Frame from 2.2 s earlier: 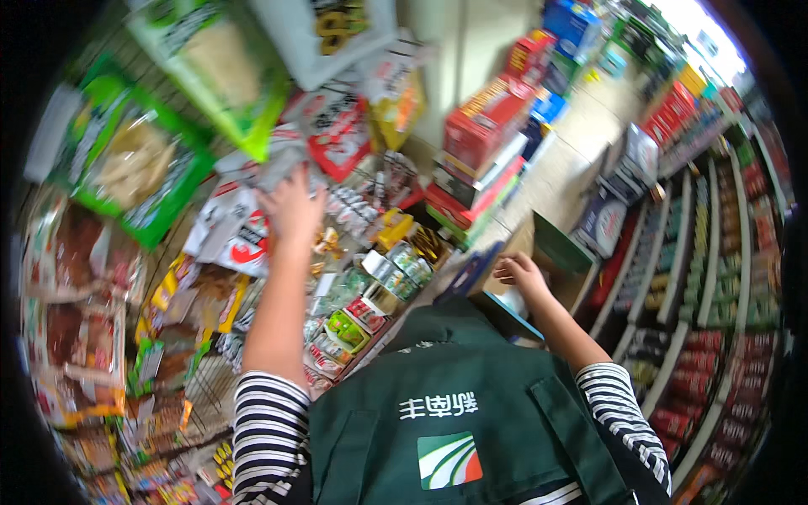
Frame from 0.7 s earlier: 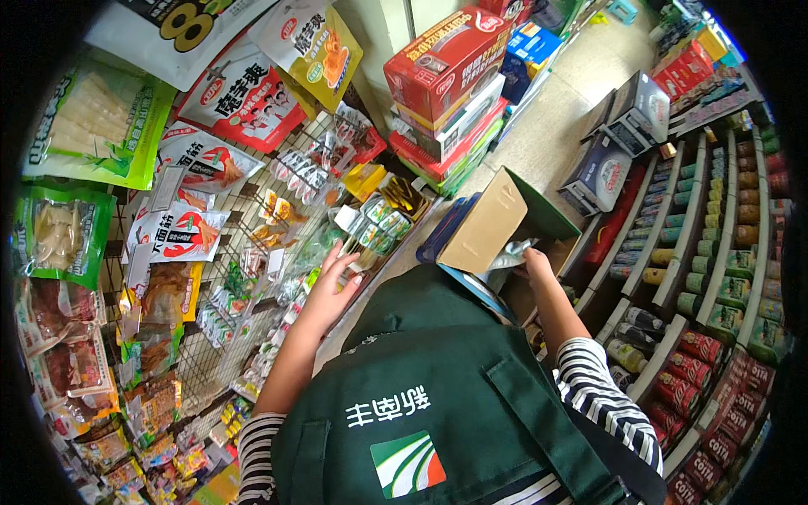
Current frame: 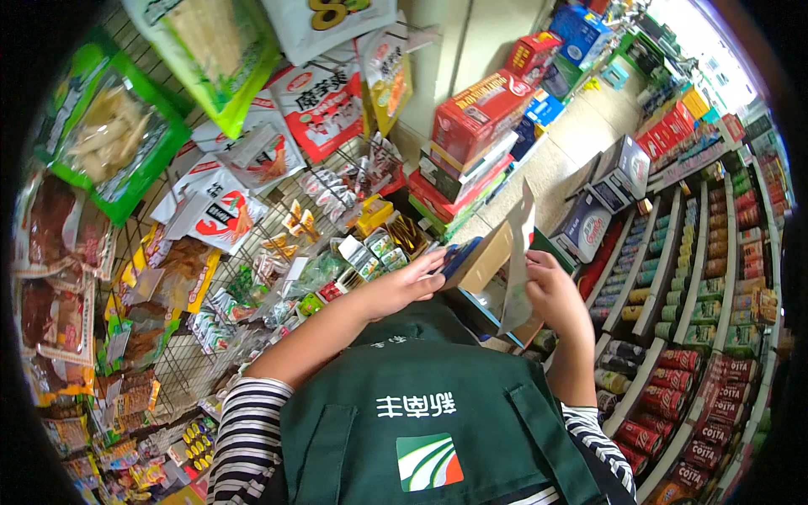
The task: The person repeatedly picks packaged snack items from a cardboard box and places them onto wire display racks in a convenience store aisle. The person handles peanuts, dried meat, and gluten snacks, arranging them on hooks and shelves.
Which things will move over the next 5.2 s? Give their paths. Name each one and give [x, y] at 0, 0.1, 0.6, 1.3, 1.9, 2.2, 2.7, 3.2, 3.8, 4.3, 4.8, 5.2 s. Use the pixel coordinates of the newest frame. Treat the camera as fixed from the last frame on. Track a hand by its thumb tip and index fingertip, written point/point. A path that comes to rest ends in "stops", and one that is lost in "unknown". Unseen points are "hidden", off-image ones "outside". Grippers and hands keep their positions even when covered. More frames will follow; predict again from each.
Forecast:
white gluten snack packet with red crayfish print: [519, 258] [472, 253] [322, 260] [305, 274] [352, 246] [357, 209] [319, 203] [303, 192] [249, 159] [266, 143] [261, 151] [261, 151]
left hand: [436, 276]/[441, 252] [422, 255]/[428, 236] [337, 277]/[339, 252] [276, 266]/[307, 238] [339, 243]/[371, 228] [319, 209]/[289, 202] [216, 178]/[215, 150] [210, 174]/[228, 146] [319, 194]/[298, 157] [297, 183]/[275, 148] [323, 288]/[312, 249] unknown
right hand: [528, 285]/[525, 279] [481, 294]/[480, 287] [377, 285]/[386, 235] [374, 305]/[327, 311] [401, 280]/[369, 267] [393, 223]/[386, 207] [342, 181]/[333, 175] [324, 166]/[315, 161] [339, 182]/[343, 175] [519, 287]/[518, 286] [484, 311]/[484, 314] [490, 304]/[491, 307]

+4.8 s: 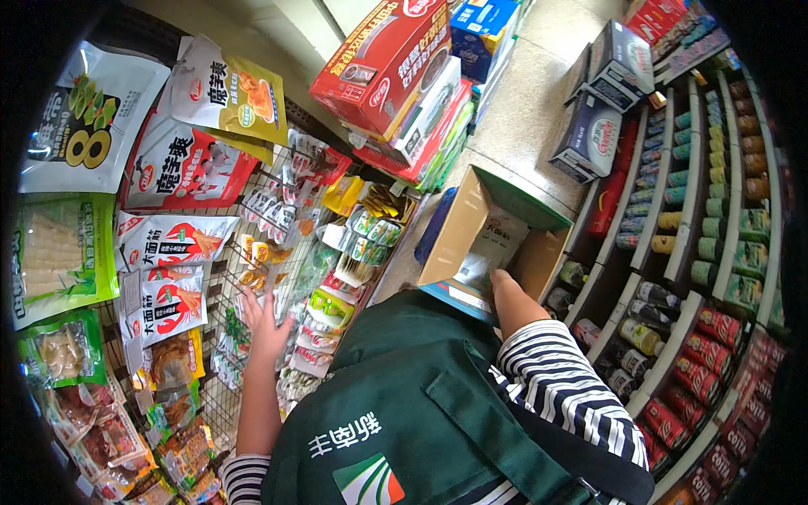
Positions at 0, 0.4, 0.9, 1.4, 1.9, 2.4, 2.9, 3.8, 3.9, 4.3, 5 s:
white gluten snack packet with red crayfish print: [490, 251] [495, 246] [510, 270] [260, 312] [192, 378] [197, 384] [237, 318] [176, 319] [176, 319] [171, 325] [170, 267]
right hand: [491, 266]/[492, 268] [495, 256]/[498, 259] [534, 254]/[530, 250] [401, 316]/[389, 302] [288, 331]/[272, 302] [294, 321]/[284, 297] [307, 271]/[305, 247] [225, 261]/[225, 246] [224, 260]/[224, 247] [223, 258]/[230, 250] [381, 224]/[378, 220]

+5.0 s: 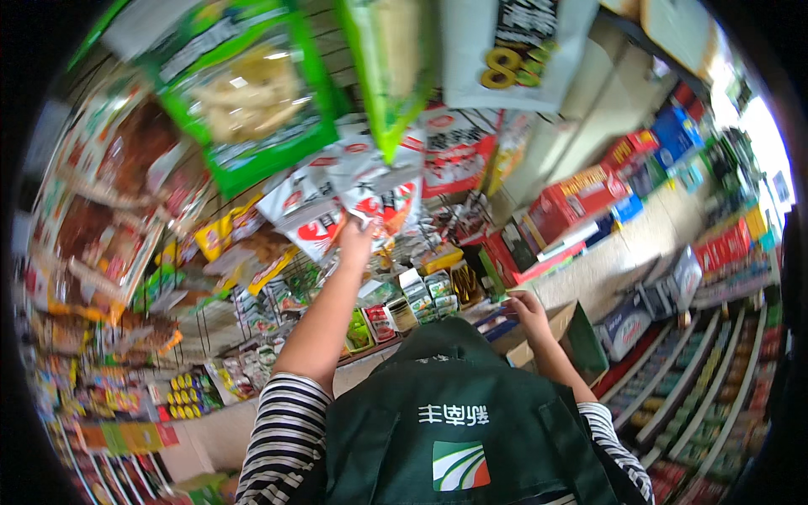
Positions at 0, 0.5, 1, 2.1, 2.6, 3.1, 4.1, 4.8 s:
white gluten snack packet with red crayfish print: hidden [533, 365] [510, 372] [541, 370] [572, 368] [487, 274] [435, 293] [518, 300]
left hand: [375, 220]/[368, 212] [356, 212]/[355, 212] [351, 301]/[339, 291] [389, 320]/[381, 310] [449, 321]/[453, 311] [477, 304]/[487, 302] [408, 310]/[423, 302] [487, 392]/[514, 348]
right hand: [513, 299]/[508, 295] [537, 369]/[537, 368] [506, 383]/[503, 388] [548, 361]/[550, 364] [577, 375]/[581, 366] [465, 357]/[466, 346] [472, 326]/[469, 312] [512, 273]/[478, 280]

